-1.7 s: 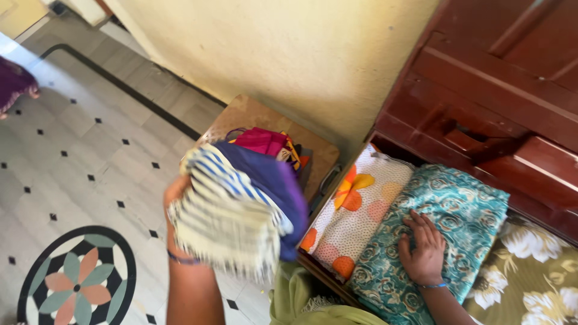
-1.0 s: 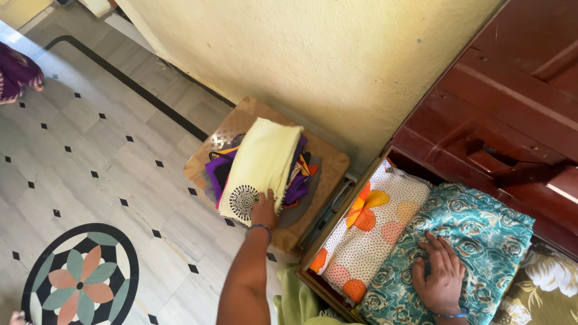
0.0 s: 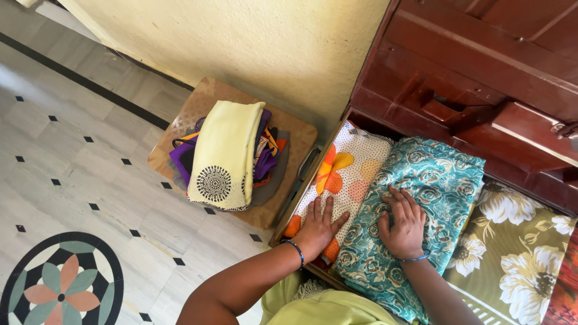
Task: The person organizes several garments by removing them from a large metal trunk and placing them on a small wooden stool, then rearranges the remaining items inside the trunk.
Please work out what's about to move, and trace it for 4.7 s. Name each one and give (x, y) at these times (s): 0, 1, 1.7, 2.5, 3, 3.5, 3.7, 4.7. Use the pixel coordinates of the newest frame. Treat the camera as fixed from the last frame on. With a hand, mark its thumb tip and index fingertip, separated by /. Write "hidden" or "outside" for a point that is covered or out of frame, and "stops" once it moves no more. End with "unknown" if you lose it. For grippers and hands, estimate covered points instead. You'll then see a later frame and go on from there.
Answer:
white dotted cloth with orange flowers: (345, 185) (306, 177) (256, 107) (230, 156) (227, 154) (230, 155) (231, 153) (234, 163)
red floral cloth: hidden (332, 213) (329, 205) (329, 205) (329, 205) (329, 205) (329, 205) (333, 197)
teal rose-print cloth: (415, 221) (415, 221) (415, 221) (415, 221) (415, 221) (415, 221) (415, 221) (437, 232)
left hand: (329, 233)/(349, 208) (293, 206)/(301, 190) (224, 93)/(223, 70) (224, 199)/(219, 198) (255, 185)/(256, 161) (218, 167)/(215, 161) (244, 191)/(250, 170) (339, 236)/(334, 226)
right hand: (386, 214)/(385, 198) (387, 214)/(386, 199) (387, 211)/(386, 196) (386, 210)/(385, 196) (388, 212)/(386, 197) (389, 210)/(388, 195) (389, 210)/(388, 195) (417, 227)/(418, 226)

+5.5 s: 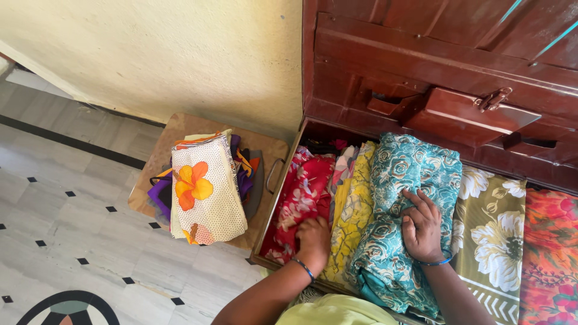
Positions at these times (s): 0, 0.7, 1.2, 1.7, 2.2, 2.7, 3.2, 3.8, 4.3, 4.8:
red floral cloth: (303, 200) (302, 197) (313, 216) (249, 199) (204, 165) (208, 184) (210, 144) stops
teal rose-print cloth: (408, 218) (411, 221) (415, 217) (409, 206) (406, 199) (400, 194) (401, 204) (397, 216) (402, 223) (311, 226)
left hand: (318, 228)/(316, 218) (318, 224)/(307, 222) (289, 204)/(292, 206) (209, 169)/(216, 165) (174, 185)/(181, 186) (185, 192)/(183, 195) (206, 202)/(189, 192) (302, 182)/(301, 180) (391, 244)/(387, 229) (264, 206)/(284, 194)
right hand: (406, 217)/(402, 215) (407, 216)/(403, 215) (409, 216)/(405, 215) (411, 208)/(406, 208) (410, 208)/(406, 208) (408, 204)/(404, 203) (406, 206)/(402, 205) (427, 208)/(423, 190) (405, 219)/(407, 209) (401, 211)/(413, 191)

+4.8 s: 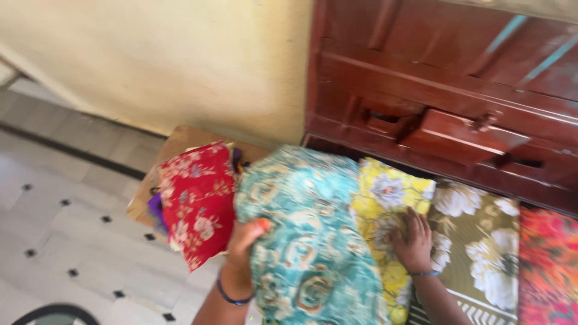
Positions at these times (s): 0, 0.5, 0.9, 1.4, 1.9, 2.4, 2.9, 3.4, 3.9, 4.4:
teal rose-print cloth: (307, 239) (153, 154) (193, 195) (197, 197) stops
yellow floral cloth: (393, 217) (393, 217) (393, 217) (393, 217) (393, 217) (393, 217) (376, 235) (387, 237) (361, 248) (181, 176)
left hand: (262, 219)/(282, 208) (134, 178)/(148, 157) (197, 220)/(185, 215) (222, 213)/(188, 202) (247, 208)/(254, 194) (240, 208)/(223, 199) (361, 233)/(347, 224) (369, 251)/(369, 228) (361, 229)/(372, 219) (158, 182)/(173, 159)
right hand: (395, 228)/(407, 208) (385, 227)/(390, 209) (387, 229)/(391, 211) (388, 227)/(392, 211) (388, 228)/(393, 211) (389, 230)/(393, 214) (466, 233)/(451, 217) (470, 231)/(448, 213) (462, 225)/(439, 209) (439, 217)/(427, 208)

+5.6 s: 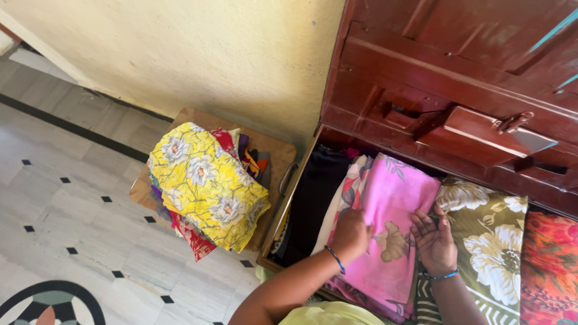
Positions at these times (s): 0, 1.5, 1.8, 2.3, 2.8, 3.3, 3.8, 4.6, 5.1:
pink cloth with beige flower: (390, 235) (210, 185) (212, 183) (264, 205) stops
pink and blue leaf-print cloth: (349, 194) (349, 194) (349, 194) (349, 194) (373, 233) (371, 240) (198, 138) (201, 180) (201, 180)
white heart-print cloth: (331, 218) (331, 218) (331, 218) (331, 218) (331, 218) (331, 218) (331, 218) (331, 218) (388, 236)
left hand: (373, 228)/(365, 214) (209, 198)/(199, 198) (212, 195)/(185, 200) (343, 209)/(336, 208) (349, 222)/(340, 221) (376, 240)/(379, 224) (181, 166)/(187, 154) (277, 191)/(278, 185) (385, 258)/(388, 249)
right hand: (446, 219)/(436, 207) (430, 211)/(417, 202) (431, 216)/(417, 204) (427, 219)/(415, 209) (427, 222)/(414, 209) (428, 219)/(412, 206) (430, 219)/(410, 204) (424, 225)/(409, 211) (433, 227)/(413, 210)

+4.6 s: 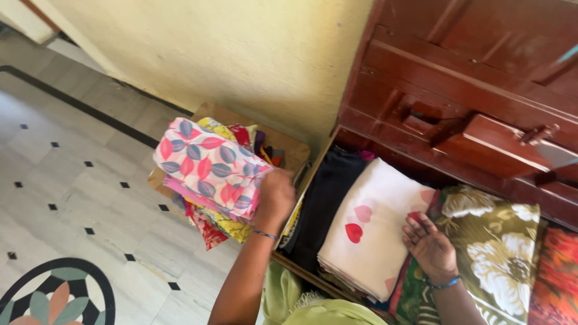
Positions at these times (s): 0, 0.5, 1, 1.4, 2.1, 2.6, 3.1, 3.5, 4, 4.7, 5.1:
white heart-print cloth: (375, 227) (394, 237) (379, 229) (235, 129) (218, 164) (215, 164) (221, 165) (203, 183) (212, 174) (214, 165) (220, 163)
left hand: (289, 183)/(290, 177) (392, 261)/(395, 252) (363, 216)/(368, 211) (219, 157)/(222, 153) (208, 184)/(177, 187) (258, 151)/(215, 160) (216, 159)/(220, 152) (164, 242)/(165, 220) (171, 227)/(178, 213) (253, 157)/(227, 148) (220, 154)/(201, 156)

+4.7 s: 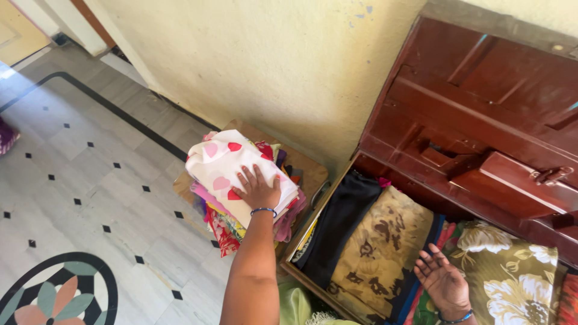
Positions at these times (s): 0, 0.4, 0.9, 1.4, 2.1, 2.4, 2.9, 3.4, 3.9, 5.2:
tan patterned cloth with blue and turquoise layers: (384, 253) (384, 253) (384, 253) (384, 253) (384, 253) (385, 260) (382, 265) (392, 267) (386, 261) (257, 147)
left hand: (276, 175)/(253, 164) (246, 169)/(227, 169) (237, 178)/(204, 138) (252, 170)/(234, 157) (379, 267)/(367, 232) (371, 249)/(364, 231) (363, 241)/(359, 236) (383, 269)/(386, 267) (374, 248)/(359, 235) (236, 174)/(236, 158)
right hand: (448, 260)/(430, 244) (450, 264)/(431, 247) (447, 264)/(429, 248) (440, 266)/(426, 251) (445, 271)/(440, 261) (428, 272)/(428, 259) (440, 273)/(425, 257) (438, 271)/(424, 257) (438, 271)/(423, 257) (429, 261)/(414, 256)

